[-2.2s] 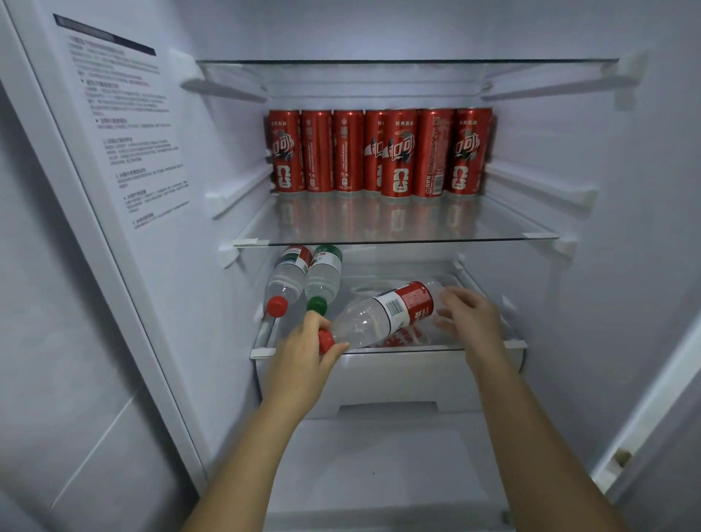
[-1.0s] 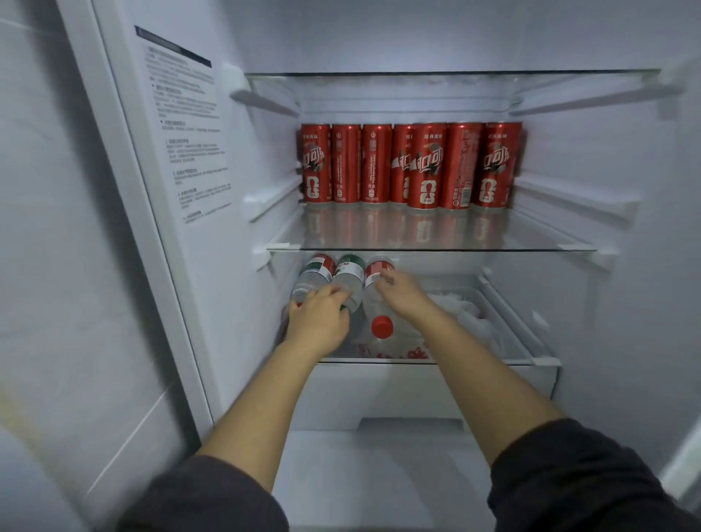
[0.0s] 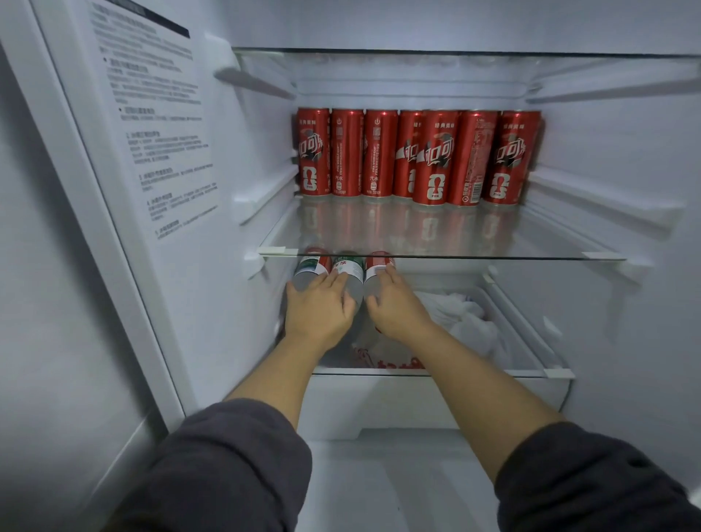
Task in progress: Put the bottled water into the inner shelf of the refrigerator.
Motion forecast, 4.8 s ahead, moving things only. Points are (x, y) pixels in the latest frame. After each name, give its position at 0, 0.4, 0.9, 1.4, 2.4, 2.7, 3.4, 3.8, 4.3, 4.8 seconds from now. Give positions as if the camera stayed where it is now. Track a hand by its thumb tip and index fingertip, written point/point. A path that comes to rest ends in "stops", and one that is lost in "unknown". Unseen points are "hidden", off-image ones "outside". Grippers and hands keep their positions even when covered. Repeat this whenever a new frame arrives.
water bottle with red cap and red label: (378, 276) (379, 281) (377, 280) (392, 304) hidden hidden hidden hidden hidden hidden
left hand: (345, 292)/(342, 272) (344, 294)/(344, 270) (348, 291)/(345, 267) (384, 348)/(363, 310) unknown
right hand: (373, 294)/(380, 267) (371, 292)/(378, 276) (372, 286)/(377, 274) (435, 366)/(457, 323) unknown

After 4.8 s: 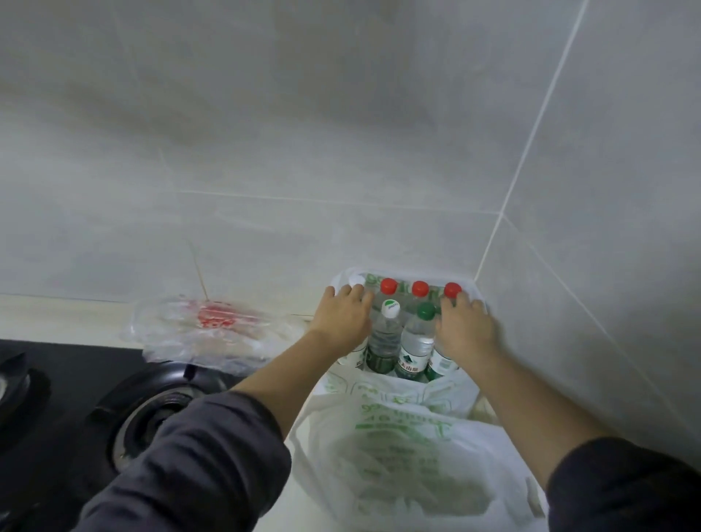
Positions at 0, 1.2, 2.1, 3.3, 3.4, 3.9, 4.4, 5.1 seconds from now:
water bottle with green cap: (352, 349) (285, 296) outside outside outside outside outside outside
water bottle with green cap: (442, 358) (392, 279) outside outside outside (251, 524) (249, 530) (242, 531)
left hand: (367, 314)/(365, 292) (284, 186)/(259, 194) outside outside outside outside outside outside
right hand: (443, 316)/(446, 297) (393, 187)/(420, 204) outside outside outside outside outside outside

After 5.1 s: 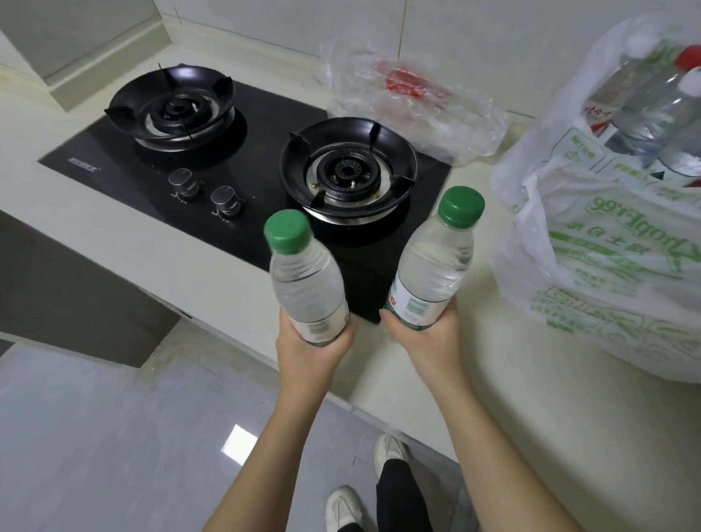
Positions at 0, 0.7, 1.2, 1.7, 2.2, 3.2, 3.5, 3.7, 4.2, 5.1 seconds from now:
water bottle with green cap: (309, 285) outside hidden hidden hidden hidden hidden hidden hidden hidden
water bottle with green cap: (432, 265) (54, 147) hidden hidden hidden hidden hidden hidden hidden hidden
left hand: (354, 322)/(318, 297) outside unknown
right hand: (381, 314)/(407, 291) outside/(61, 230) unknown

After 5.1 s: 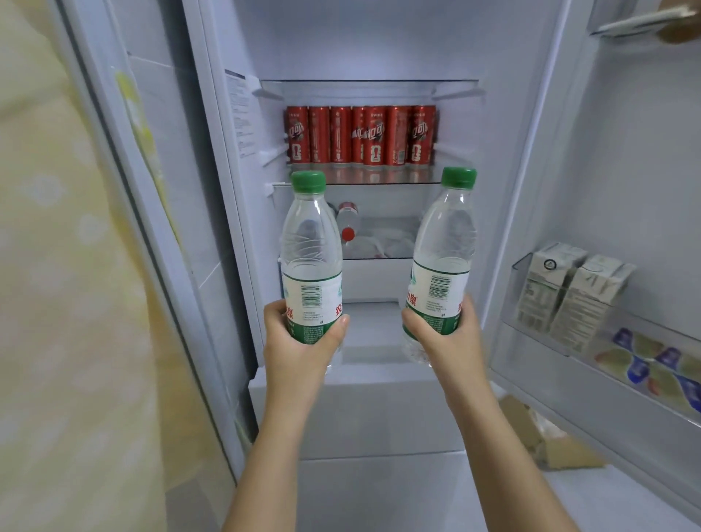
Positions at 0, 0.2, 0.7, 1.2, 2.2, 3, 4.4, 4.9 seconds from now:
water bottle with green cap: (312, 269) (324, 248) (330, 262) (338, 274) (339, 270) (337, 270) (338, 270) (343, 267)
water bottle with green cap: (441, 263) (429, 244) (402, 253) (384, 276) (383, 272) (388, 213) (368, 204) (368, 204)
left hand: (345, 320)/(306, 304) (351, 294)/(318, 279) (351, 297)/(331, 285) (353, 307)/(333, 294) (352, 238)/(339, 240) (348, 240)/(335, 243) (354, 275)/(338, 258) (356, 302)/(346, 287)
right hand: (403, 314)/(427, 289) (398, 289)/(418, 268) (380, 289)/(399, 271) (368, 309)/(384, 293) (373, 237)/(383, 245) (402, 198)/(405, 205) (334, 221)/(340, 236) (338, 244)/(350, 243)

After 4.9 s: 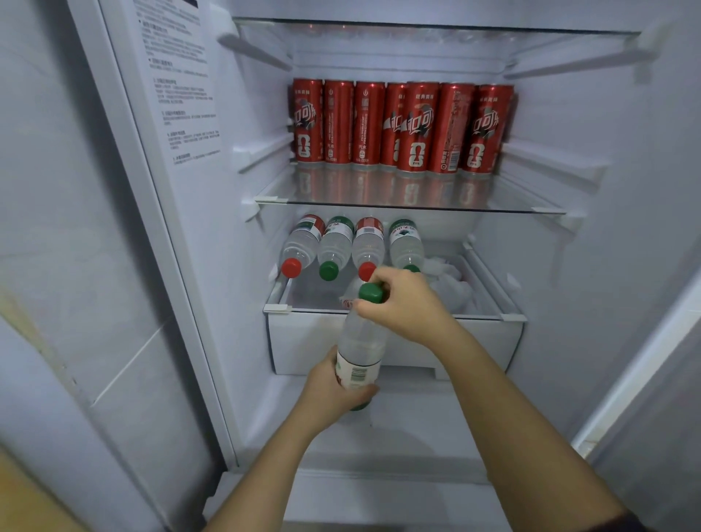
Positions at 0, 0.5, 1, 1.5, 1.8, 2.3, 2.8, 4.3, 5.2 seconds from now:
water bottle with green cap: (361, 346) (473, 266) (475, 277) (435, 248) (430, 245) (433, 246) (454, 253) hidden hidden
left hand: (377, 385)/(362, 359) (479, 318)/(468, 269) (453, 283)/(474, 255) (423, 281)/(417, 233) (420, 283)/(413, 231) (425, 283)/(413, 231) (435, 375)/(427, 319) unknown
right hand: (356, 302)/(374, 302) (476, 217)/(494, 218) (485, 277)/(500, 257) (439, 265)/(451, 255) (432, 264)/(443, 255) (430, 268)/(451, 252) (467, 377)/(502, 338) unknown

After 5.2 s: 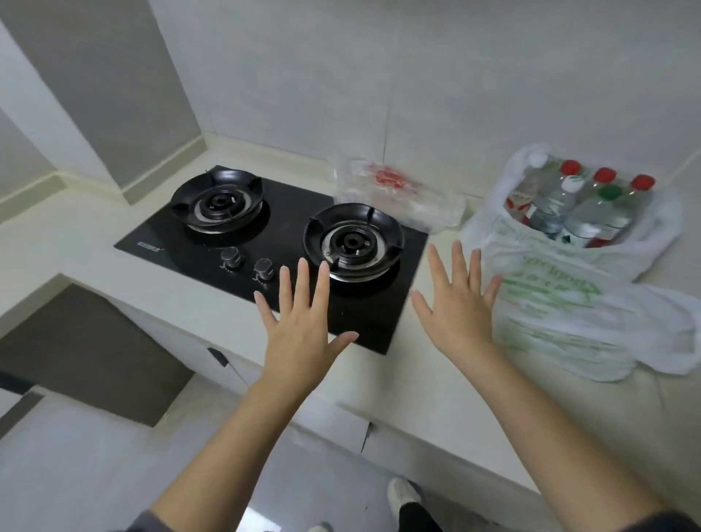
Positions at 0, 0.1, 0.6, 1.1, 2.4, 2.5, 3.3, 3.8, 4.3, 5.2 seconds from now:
water bottle with white cap and dark green label: (555, 206) (555, 206) (555, 206) (558, 211) (539, 91) (511, 96) (354, 337) (356, 336) (345, 336) (338, 330)
water bottle with green cap: (587, 217) (587, 217) (589, 220) (590, 222) (620, 80) (596, 88) (433, 310) (429, 311) (432, 308) (418, 306)
left hand: (357, 327)/(320, 262) (394, 310)/(360, 246) (530, 221)/(513, 163) (568, 184)/(554, 154) (557, 18)/(529, 18) (521, 26)/(495, 25) (357, 305)/(340, 305) (365, 314)/(354, 305) (376, 334)/(337, 313) (366, 365)/(343, 344)
right hand: (414, 286)/(435, 244) (450, 269)/(472, 229) (571, 201)/(595, 172) (599, 189)/(606, 192) (600, 32)/(606, 49) (565, 40)/(576, 58) (415, 278)/(423, 279) (408, 286)/(414, 283) (411, 301)/(416, 286) (403, 347)/(410, 322)

